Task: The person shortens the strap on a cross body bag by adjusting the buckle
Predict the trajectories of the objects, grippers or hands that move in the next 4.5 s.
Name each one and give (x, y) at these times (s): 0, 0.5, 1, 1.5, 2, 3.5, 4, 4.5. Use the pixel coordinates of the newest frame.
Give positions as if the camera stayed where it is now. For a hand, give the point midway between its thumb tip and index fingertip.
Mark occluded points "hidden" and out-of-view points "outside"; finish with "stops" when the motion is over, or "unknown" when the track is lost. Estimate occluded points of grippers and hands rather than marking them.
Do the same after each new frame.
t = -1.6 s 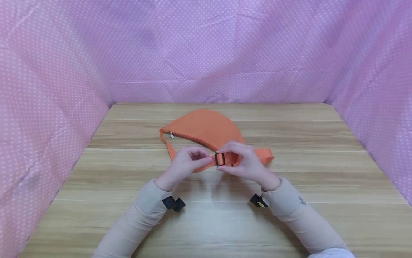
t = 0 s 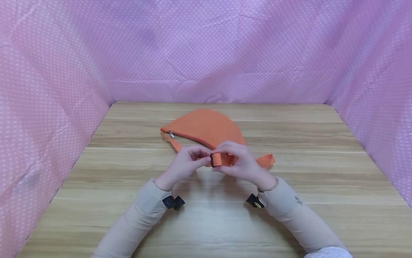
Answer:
orange cross body bag: (207, 130) (209, 135) (210, 135) (207, 130) (207, 130) (209, 133) (211, 138) (210, 136)
right hand: (211, 163) (218, 165) (214, 165) (228, 149) (247, 142) (225, 155) (224, 161) (221, 161)

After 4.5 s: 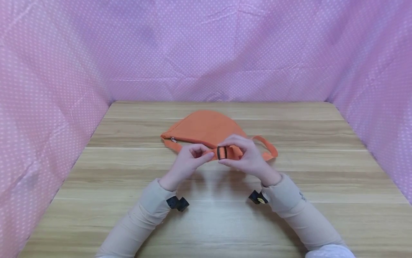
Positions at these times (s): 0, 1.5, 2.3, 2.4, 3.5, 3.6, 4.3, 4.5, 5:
right hand: (217, 156) (214, 156) (217, 158) (217, 159) (221, 152) (222, 150) (226, 151) (229, 150) (247, 145)

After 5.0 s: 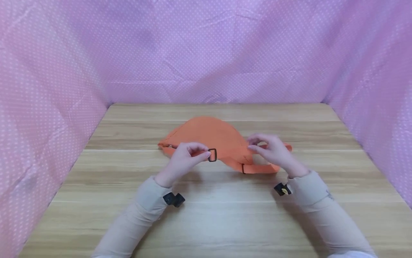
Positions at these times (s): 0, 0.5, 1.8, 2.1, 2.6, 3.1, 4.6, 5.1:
left hand: (209, 155) (218, 153) (215, 154) (215, 156) (215, 156) (211, 154) stops
right hand: (246, 147) (216, 157) (223, 151) (222, 155) (218, 157) (218, 156) (216, 159) (214, 159)

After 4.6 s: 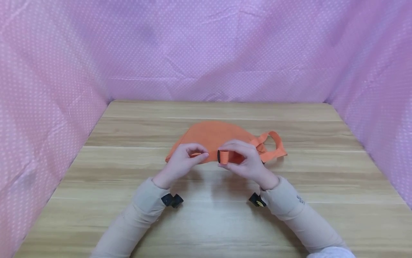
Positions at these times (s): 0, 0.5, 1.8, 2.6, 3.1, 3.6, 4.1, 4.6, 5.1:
left hand: (208, 156) (209, 155) (213, 158) (206, 155) (214, 156) (217, 157) (210, 158) stops
right hand: (218, 159) (216, 159) (231, 154) (252, 147) (225, 157) (218, 161) (224, 158) (218, 159) (215, 160)

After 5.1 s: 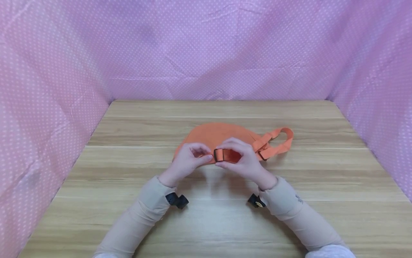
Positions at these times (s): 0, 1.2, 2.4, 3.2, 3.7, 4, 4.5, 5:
left hand: (212, 157) (211, 156) (206, 156) (196, 161) (203, 160) (208, 160) (203, 166) (203, 163)
right hand: (215, 159) (216, 159) (221, 154) (247, 153) (215, 164) (212, 166) (214, 165) (214, 163)

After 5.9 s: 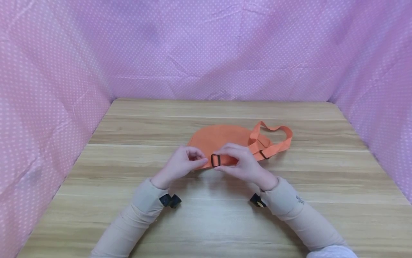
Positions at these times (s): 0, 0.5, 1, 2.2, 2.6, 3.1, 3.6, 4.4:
left hand: (206, 162) (207, 161) (206, 159) (209, 163) (206, 161) (203, 164) (216, 170) (206, 155)
right hand: (213, 163) (209, 164) (215, 158) (210, 164) (222, 157) (245, 154) (231, 152) (262, 149)

